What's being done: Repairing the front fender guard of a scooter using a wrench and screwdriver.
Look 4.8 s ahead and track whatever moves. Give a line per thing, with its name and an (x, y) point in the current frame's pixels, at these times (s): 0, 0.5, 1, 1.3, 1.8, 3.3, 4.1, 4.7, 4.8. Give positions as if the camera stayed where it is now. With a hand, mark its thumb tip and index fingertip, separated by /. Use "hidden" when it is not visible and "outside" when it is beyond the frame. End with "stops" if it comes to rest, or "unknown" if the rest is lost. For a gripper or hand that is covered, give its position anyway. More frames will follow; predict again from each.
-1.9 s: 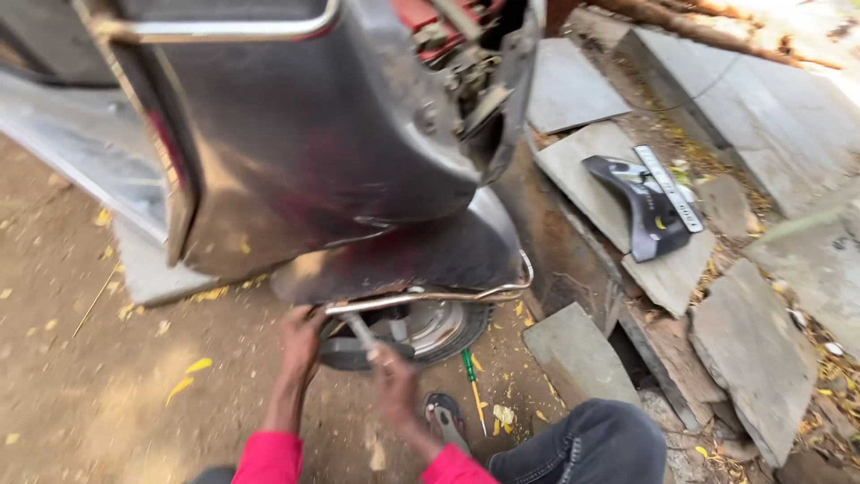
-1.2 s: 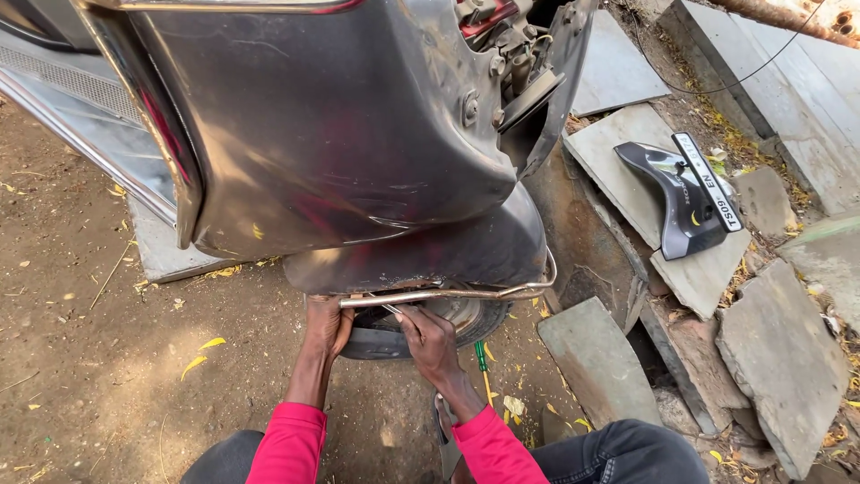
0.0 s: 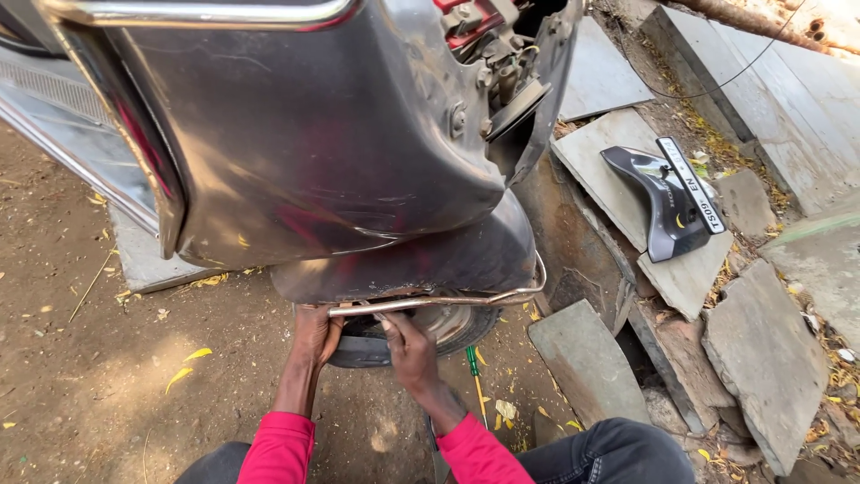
silver open-end wrench: (383, 319) (342, 330) (398, 316) (403, 316) (386, 322) hidden (382, 352) (420, 326) (421, 323)
chrome tubular fender guard: (441, 298) (446, 308) (443, 296) (442, 299) (442, 302) (411, 301) (430, 304) stops
left hand: (342, 300)/(334, 284) (277, 311)/(276, 308) (347, 306)/(344, 293) (346, 299)/(343, 292) (345, 300)/(338, 292) (243, 275)/(246, 268) (338, 300)/(339, 294) stops
right hand: (389, 324)/(385, 315) (356, 343)/(350, 333) (400, 319)/(402, 308) (401, 312)/(402, 306) (382, 320)/(379, 311) (295, 304)/(288, 301) (376, 362)/(366, 363) (418, 314)/(406, 308) (417, 312)/(405, 306)

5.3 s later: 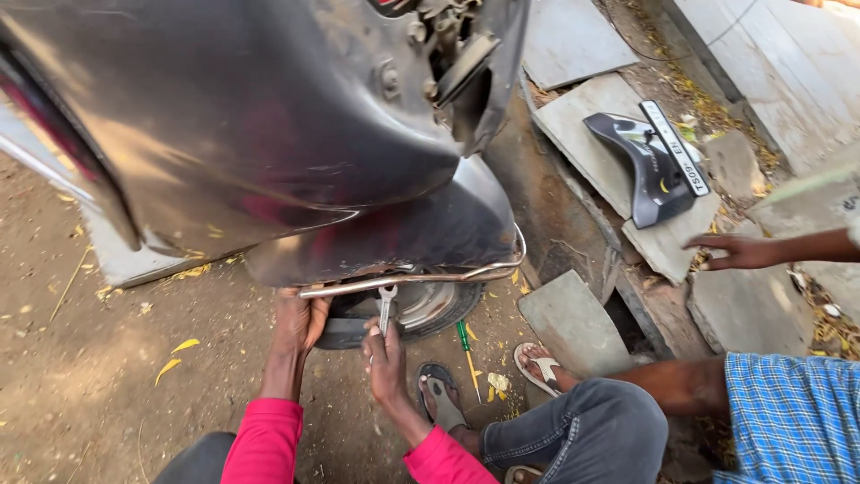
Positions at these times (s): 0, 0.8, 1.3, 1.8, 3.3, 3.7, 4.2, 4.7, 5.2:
silver open-end wrench: (384, 311) (358, 296) (359, 297) (376, 298) hidden hidden hidden (349, 318) (367, 310)
left hand: (315, 279)/(314, 272) (318, 278)/(315, 271) (309, 277)/(304, 270) (302, 281)/(300, 273) (217, 267)/(222, 266) (237, 251)/(254, 265) (233, 253)/(252, 267) (311, 307)/(307, 300) (281, 290)/(273, 287)
right hand: (381, 326)/(373, 318) (362, 294)/(359, 281) (359, 296)/(360, 306) (360, 298)/(362, 292) (323, 306)/(317, 309) (309, 301)/(302, 309) (287, 284)/(275, 304) (330, 335)/(313, 328) (347, 301)/(352, 286)

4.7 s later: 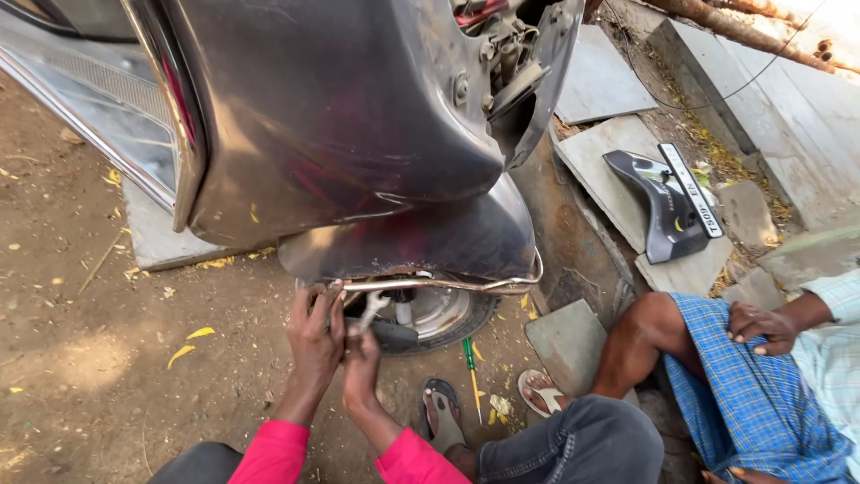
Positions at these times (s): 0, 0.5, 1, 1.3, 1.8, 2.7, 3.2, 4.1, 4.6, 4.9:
silver open-end wrench: (370, 313) (393, 303) (404, 307) (404, 306) (403, 311) (637, 300) (575, 299) (565, 267) (519, 246) (542, 268)
chrome tubular fender guard: (437, 282) (438, 281) (444, 298) (443, 299) (449, 295) (455, 294) (463, 296) (487, 298) (468, 297) (488, 322)
scooter front wheel: (430, 316) (430, 316) (430, 316) (430, 316) (430, 316) (430, 316) (430, 316) (430, 316) (430, 316) (450, 336)
left hand: (339, 297)/(335, 290) (313, 278)/(304, 274) (314, 275)/(321, 276) (326, 288)/(331, 286) (353, 298)/(356, 289) (476, 323)/(476, 296) (465, 306)/(469, 295) (468, 299)/(450, 295) (471, 298)/(450, 292) (451, 304)/(426, 301)
right hand: (351, 328)/(335, 319) (376, 292)/(381, 280) (372, 303)/(382, 303) (371, 305)/(378, 302) (378, 310)/(383, 307) (648, 311)/(633, 309) (566, 306)/(562, 303) (554, 277)/(552, 275) (519, 256)/(509, 256) (540, 278)/(527, 283)

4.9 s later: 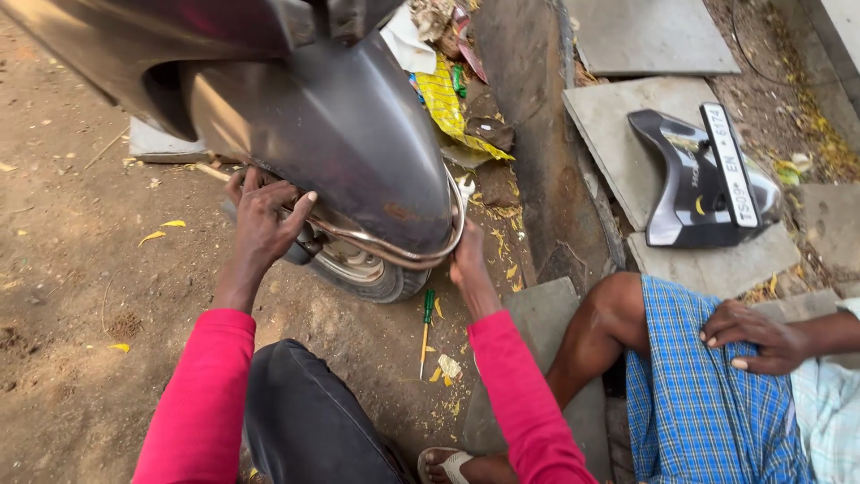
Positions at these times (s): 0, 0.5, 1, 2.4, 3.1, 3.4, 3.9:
silver open-end wrench: (462, 202) (452, 266) (395, 316) (373, 212) (360, 251) (350, 265) (337, 249)
chrome tubular fender guard: (383, 247) (381, 316) (335, 354) (302, 317) (294, 307) (288, 305) (268, 290)
grey scooter front fender: (343, 141) (344, 189) (305, 210) (271, 179) (268, 167) (270, 165) (262, 148)
scooter front wheel: (370, 268) (380, 324) hidden (335, 312) (329, 306) (323, 309) (303, 297)
left hand: (315, 201)/(298, 196) (284, 229)/(275, 220) (203, 203)/(210, 199) (210, 219)/(219, 226) (206, 207)/(208, 218) (204, 197)/(212, 212) (197, 186)/(206, 183)
right hand: (458, 212)/(440, 215) (436, 275)/(424, 274) (377, 325)/(375, 307) (364, 215)/(351, 218) (363, 205)/(340, 238) (352, 222)/(330, 247) (336, 224)/(319, 233)

